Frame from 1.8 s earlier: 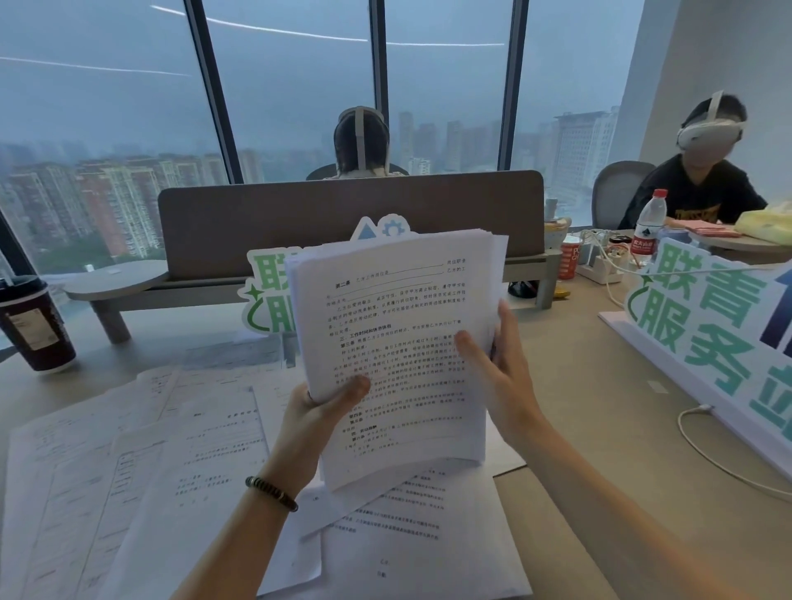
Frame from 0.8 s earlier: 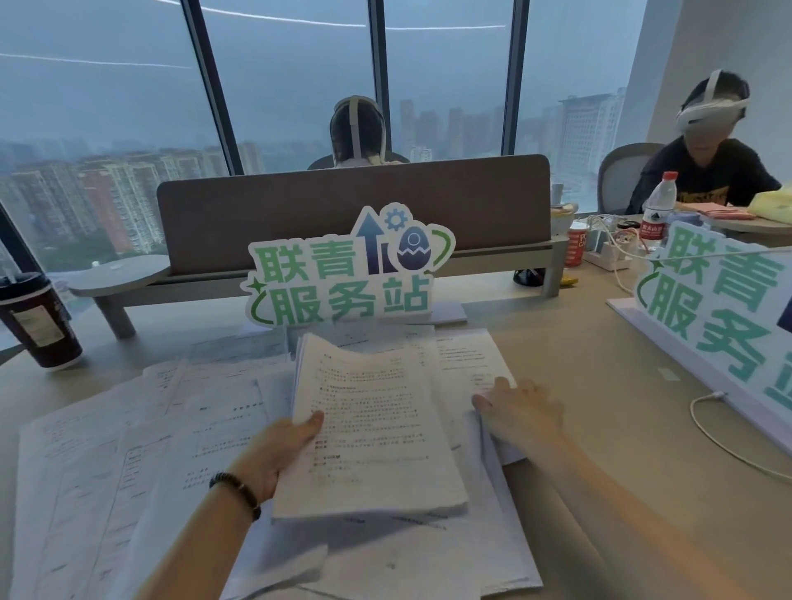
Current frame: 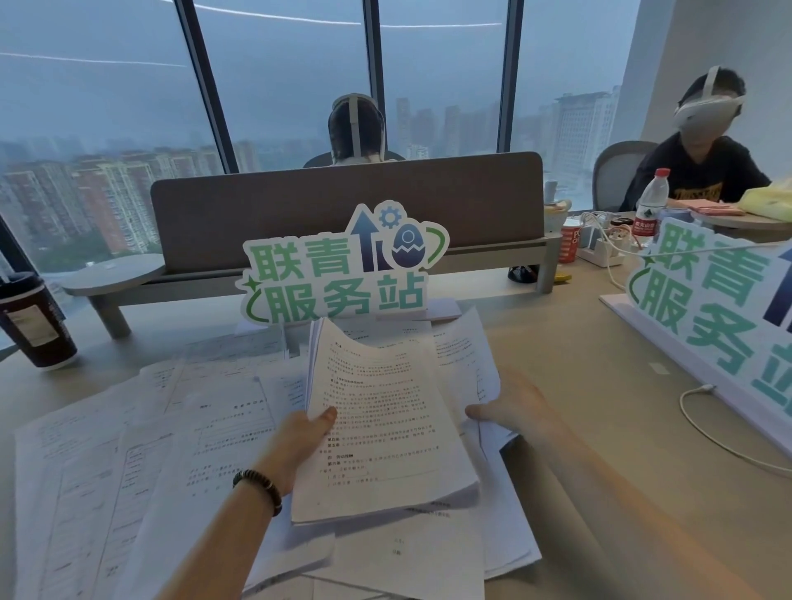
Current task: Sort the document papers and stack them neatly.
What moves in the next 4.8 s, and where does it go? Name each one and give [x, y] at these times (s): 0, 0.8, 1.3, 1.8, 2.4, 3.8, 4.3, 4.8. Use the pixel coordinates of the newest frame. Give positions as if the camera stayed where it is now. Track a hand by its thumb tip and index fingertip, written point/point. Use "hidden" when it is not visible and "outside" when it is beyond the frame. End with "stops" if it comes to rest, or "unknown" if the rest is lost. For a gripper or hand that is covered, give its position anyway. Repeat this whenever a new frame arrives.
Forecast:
thick stack of printed documents: [381, 423] [376, 420] [377, 422] [386, 417] [382, 424] [411, 388] [395, 341] [395, 338]
bunch of white printed sheets: [464, 396] [480, 406] [487, 423] [493, 425] [497, 378] [423, 388] hidden hidden
left hand: [335, 410]/[342, 429] [332, 407]/[339, 424] [335, 411]/[341, 427] [340, 406]/[347, 420] [344, 409]/[351, 423] [371, 385]/[377, 384] [359, 366]/[366, 360] [360, 376]/[367, 365]
right hand: [466, 410]/[474, 388] [481, 406]/[482, 389] [483, 423]/[491, 405] [483, 419]/[491, 402] [453, 305]/[460, 310] [472, 372]/[461, 369] [459, 345]/[456, 332] [448, 242]/[495, 159]

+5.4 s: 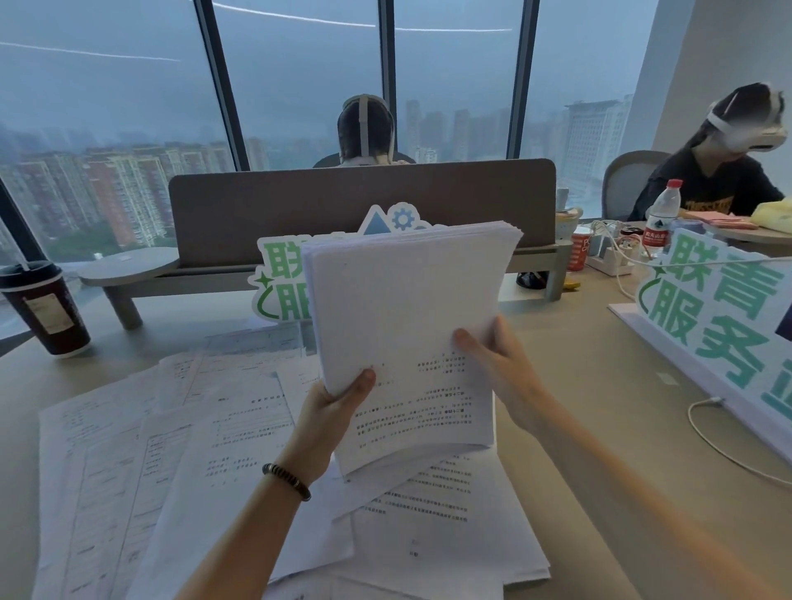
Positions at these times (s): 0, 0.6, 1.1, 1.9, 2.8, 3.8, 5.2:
thick stack of printed documents: [408, 346] [321, 429] [337, 439] [347, 435] [351, 436] [384, 426] [391, 375]
bunch of white printed sheets: [427, 513] [429, 434] [441, 433] [465, 427] [474, 417] [413, 391] [402, 364]
left hand: [379, 368]/[378, 367] [281, 422]/[289, 434] [298, 431]/[297, 444] [307, 426]/[308, 437] [311, 421]/[311, 437] [350, 405]/[355, 397] [348, 394]/[351, 376]
right hand: [456, 332]/[464, 312] [449, 395]/[471, 389] [451, 400]/[472, 383] [483, 397]/[486, 400] [450, 346]/[462, 346] [469, 371]/[475, 363] [456, 397]/[452, 329]

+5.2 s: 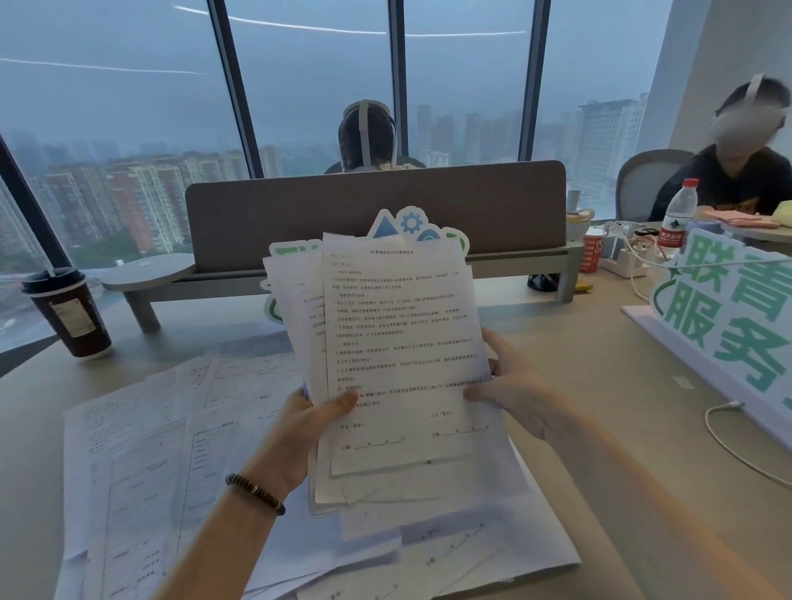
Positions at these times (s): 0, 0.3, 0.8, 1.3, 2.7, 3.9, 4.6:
thick stack of printed documents: [398, 377] [400, 331] [394, 334] [397, 343] [380, 350] [359, 424] [323, 415]
bunch of printed contract sheets: [476, 544] [476, 544] [476, 544] [476, 544] [476, 544] [450, 479] [448, 456]
left hand: [356, 396]/[358, 378] [352, 369]/[350, 356] [345, 371]/[348, 356] [348, 347]/[347, 334] [350, 368]/[354, 372] [320, 411]/[323, 423] [284, 401]/[292, 406]
right hand: [463, 400]/[459, 331] [474, 375]/[457, 315] [453, 360]/[454, 321] [464, 283]/[472, 262] [443, 366]/[439, 357] [442, 440]/[452, 408] [468, 434]/[472, 399]

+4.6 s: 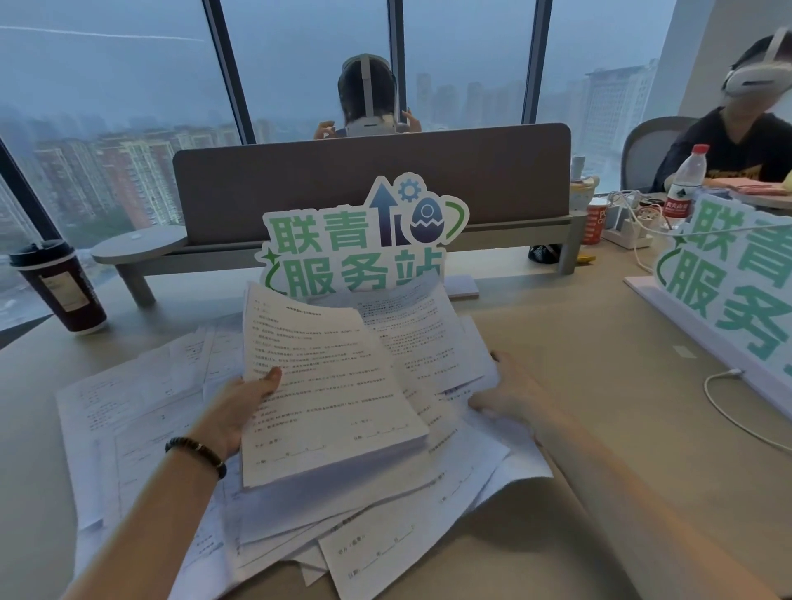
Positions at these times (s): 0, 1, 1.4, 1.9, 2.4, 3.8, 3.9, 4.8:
thick stack of printed documents: [322, 386] [330, 400] [325, 397] [330, 398] [330, 402] [334, 393] [343, 400] [316, 394]
bunch of printed contract sheets: [445, 421] [447, 427] [460, 413] [460, 408] [468, 413] [472, 403] [473, 401] [422, 326]
left hand: [282, 372]/[290, 377] [289, 385]/[296, 391] [287, 384]/[295, 388] [291, 385]/[298, 391] [292, 385]/[301, 392] [292, 381]/[305, 382] [298, 390]/[310, 392] [308, 376]/[320, 384]
right hand: [466, 404]/[471, 370] [440, 411]/[450, 340] [463, 379]/[471, 353] [464, 351]/[483, 380] [493, 391]/[484, 380] [473, 372]/[484, 372] [473, 364]/[479, 358] [470, 283]/[465, 279]

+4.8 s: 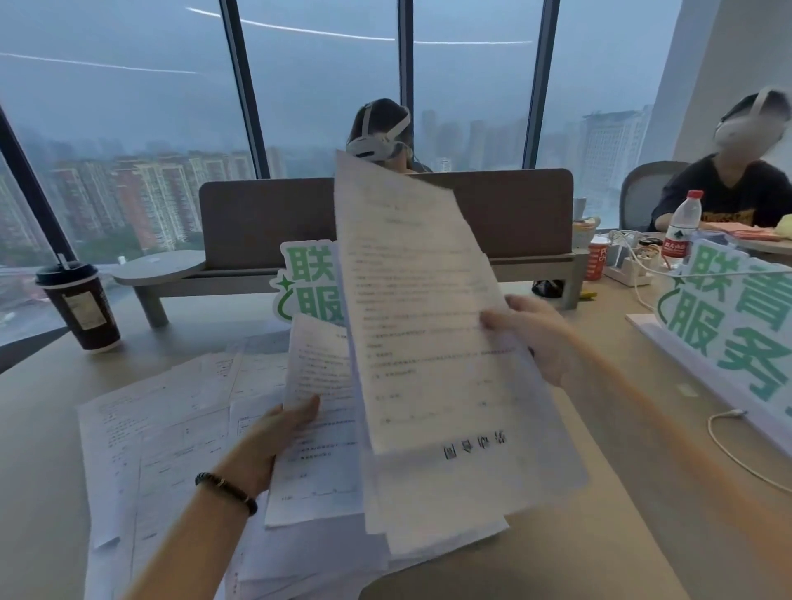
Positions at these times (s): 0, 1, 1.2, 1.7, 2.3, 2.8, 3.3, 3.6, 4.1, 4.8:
thick stack of printed documents: [328, 421] [410, 363] [413, 330] [414, 352] [410, 352] [409, 354] [410, 357] [410, 355] [401, 355] [331, 428]
bunch of printed contract sheets: [439, 359] [414, 351] [415, 300] hidden hidden hidden hidden hidden hidden hidden
left hand: [321, 402]/[332, 411] [367, 360]/[371, 353] [361, 342]/[365, 330] [369, 366]/[375, 357] [362, 368]/[375, 352] [364, 370]/[379, 355] [380, 386]/[381, 371] [372, 370]/[376, 373] [358, 354]/[360, 373] [292, 421]/[297, 436]
right hand: [481, 317]/[476, 312] [471, 334]/[468, 331] [481, 318]/[479, 311] [474, 311]/[484, 286] [455, 219]/[492, 116] [456, 251]/[447, 223] [454, 258]/[483, 190] [451, 341]/[452, 333] [445, 330]/[455, 330] [455, 403]/[468, 386]

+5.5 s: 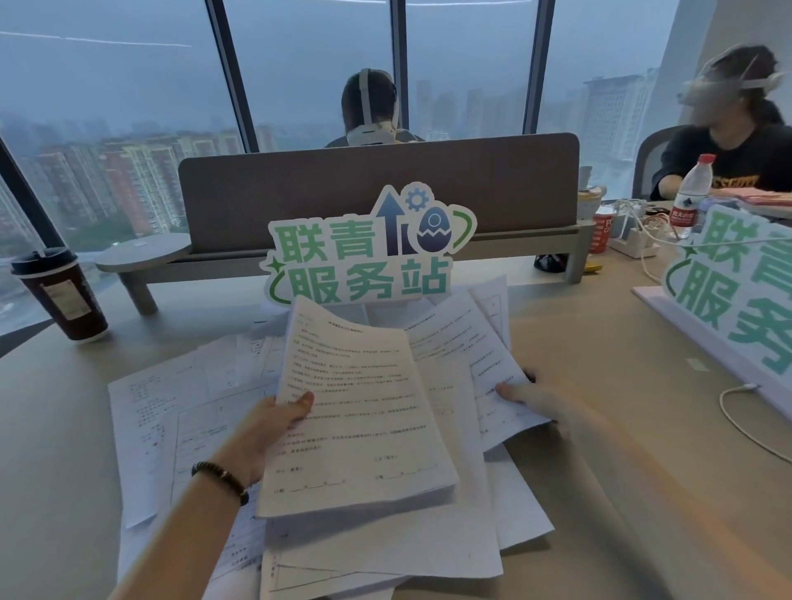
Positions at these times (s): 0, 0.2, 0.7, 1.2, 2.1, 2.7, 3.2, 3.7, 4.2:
thick stack of printed documents: [353, 412] [348, 417] [349, 417] [355, 409] [383, 426] [375, 400] [397, 390] [412, 389] [401, 370]
bunch of printed sheets and forms: [464, 365] [462, 372] [471, 368] [473, 369] [451, 254] [407, 354] [409, 375] [418, 385] [407, 370]
left hand: [315, 399]/[322, 408] [304, 405]/[311, 414] [309, 406]/[311, 417] [311, 397]/[318, 405] [337, 412]/[338, 422] [317, 358]/[338, 371] [335, 366]/[347, 368] [364, 388]/[365, 378] [358, 382]/[362, 366]
right hand: [488, 388]/[501, 381] [485, 385]/[494, 380] [497, 390]/[506, 380] [496, 396]/[502, 390] [502, 240]/[510, 243] [470, 350]/[480, 343] [467, 348]/[470, 350] [468, 299]/[453, 321] [452, 326]/[450, 324]

